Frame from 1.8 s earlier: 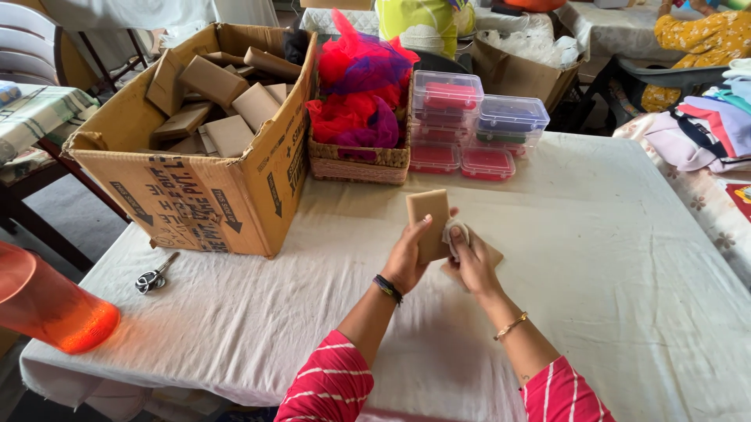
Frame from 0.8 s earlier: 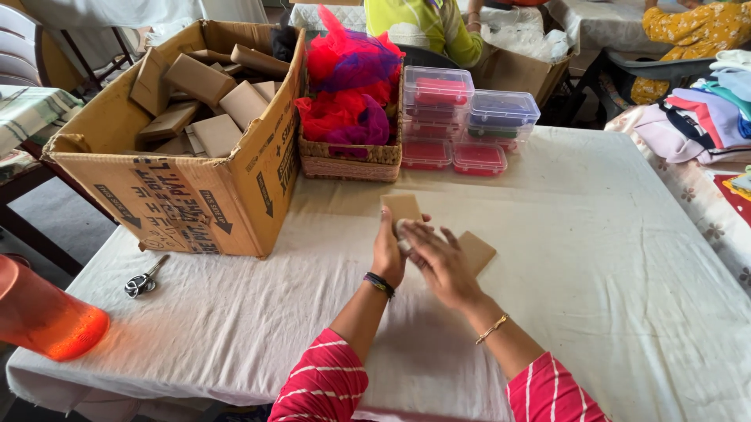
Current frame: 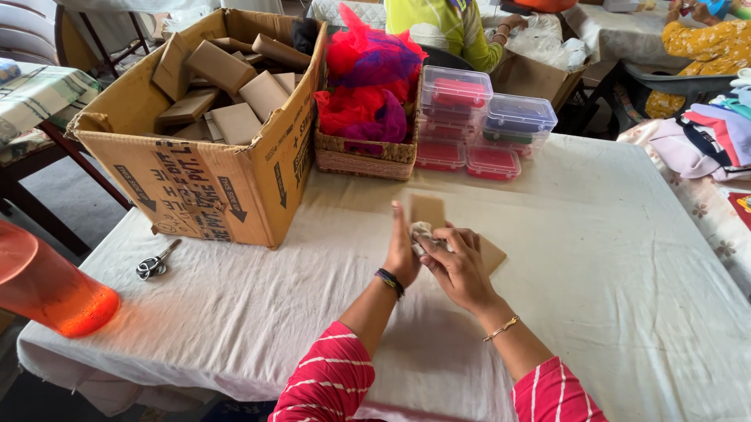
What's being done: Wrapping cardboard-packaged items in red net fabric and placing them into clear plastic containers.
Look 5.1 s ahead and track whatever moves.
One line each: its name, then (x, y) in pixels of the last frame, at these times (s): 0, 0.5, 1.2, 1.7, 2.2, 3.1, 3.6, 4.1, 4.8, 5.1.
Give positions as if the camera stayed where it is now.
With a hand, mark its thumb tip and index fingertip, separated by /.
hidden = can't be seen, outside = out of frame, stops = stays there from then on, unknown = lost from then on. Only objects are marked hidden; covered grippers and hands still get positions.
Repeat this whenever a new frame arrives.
small brown cardboard package: (427, 219) (421, 222) (421, 216) (431, 227) (448, 254) (458, 250) (458, 254) (460, 256) (441, 254) (416, 223)
small white cloth: (422, 236) (430, 227) (421, 232) (445, 219) (452, 217) (452, 289) hidden hidden (445, 221) (423, 231)
left hand: (392, 206)/(435, 214) (396, 205)/(434, 207) (390, 203)/(431, 199) (406, 212)/(434, 207) (430, 217)/(466, 217) (451, 232)/(471, 239) (452, 229)/(469, 228) (453, 230)/(471, 230) (420, 219)/(456, 221) (396, 213)/(439, 228)
right hand: (424, 256)/(421, 235) (437, 248)/(436, 221) (426, 256)/(426, 224) (451, 243)/(452, 214) (454, 236)/(457, 207) (492, 293)/(476, 282) unknown

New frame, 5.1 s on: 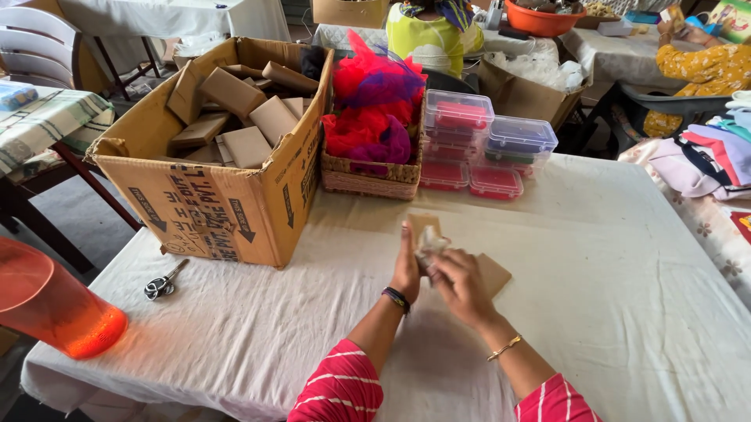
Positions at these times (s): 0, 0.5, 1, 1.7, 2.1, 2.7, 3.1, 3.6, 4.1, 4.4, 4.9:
small brown cardboard package: (424, 238) (424, 238) (441, 249) (457, 252) (456, 260) (461, 260) (469, 263) (471, 265) (470, 264) (426, 232) (457, 259)
small white cloth: (432, 245) (438, 239) (456, 238) (466, 230) (457, 244) (471, 241) (480, 239) (483, 238) (486, 240) (446, 247) (473, 233)
left hand: (404, 228)/(446, 243) (401, 223)/(438, 229) (413, 230)/(442, 229) (468, 264)/(474, 263) (465, 272)/(463, 271) (470, 275)/(468, 273) (472, 278)/(465, 275) (475, 280)/(473, 275) (468, 274)/(468, 268) (420, 226)/(428, 224) (445, 243)/(471, 242)
right hand: (438, 269)/(431, 250) (441, 264)/(436, 242) (458, 249)/(458, 234) (474, 237)/(465, 224) (461, 249)/(458, 238) (468, 245)/(468, 240) (480, 242)/(479, 236) (484, 241)/(482, 238) (487, 239)/(483, 243) (449, 255)/(443, 239) (472, 242)/(470, 223)

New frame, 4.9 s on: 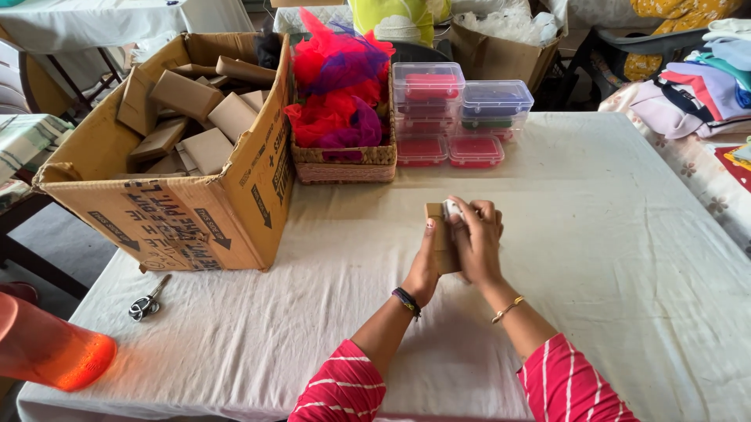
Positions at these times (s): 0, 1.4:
small brown cardboard package: (441, 238) (421, 213)
small white cloth: (452, 210) (425, 223)
left hand: (426, 223)/(454, 219) (394, 211)/(430, 211)
right hand: (452, 219)/(448, 200) (435, 241)/(430, 230)

